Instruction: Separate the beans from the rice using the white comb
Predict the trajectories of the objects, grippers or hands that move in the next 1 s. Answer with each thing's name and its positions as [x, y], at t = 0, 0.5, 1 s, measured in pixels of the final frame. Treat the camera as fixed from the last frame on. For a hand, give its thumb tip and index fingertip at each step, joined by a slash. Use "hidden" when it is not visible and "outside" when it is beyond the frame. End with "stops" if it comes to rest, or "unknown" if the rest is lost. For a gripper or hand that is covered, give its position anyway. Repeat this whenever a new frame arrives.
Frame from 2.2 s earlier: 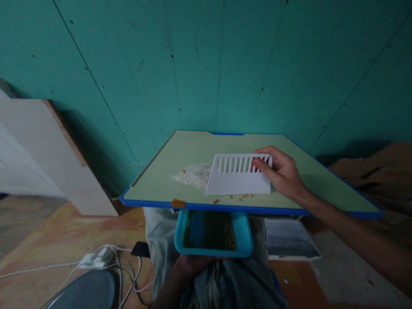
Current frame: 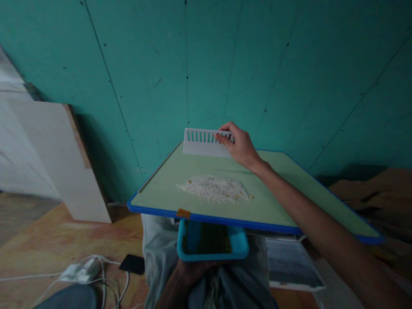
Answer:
white slotted comb: [208, 142] [218, 132] [224, 143]
right hand: [217, 136]/[220, 135] [223, 129]/[222, 128] [230, 138]/[228, 137]

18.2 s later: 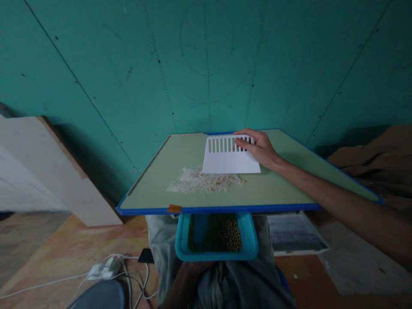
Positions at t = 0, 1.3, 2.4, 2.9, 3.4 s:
white slotted comb: [230, 154] [232, 164] [234, 169] [238, 171] [247, 168]
pile of rice mixed with beans: [206, 181] [195, 181] stops
left hand: [212, 256]/[213, 246] [218, 240]/[218, 232] unknown
right hand: [234, 140]/[232, 138] [232, 147]/[230, 144] [233, 149]/[230, 147] [236, 151]/[233, 148] [242, 147]/[239, 145]

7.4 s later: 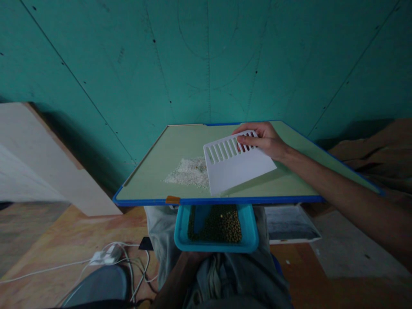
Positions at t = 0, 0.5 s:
white slotted comb: [237, 161] [245, 155]
right hand: [235, 139]/[232, 137] [241, 135]/[240, 133]

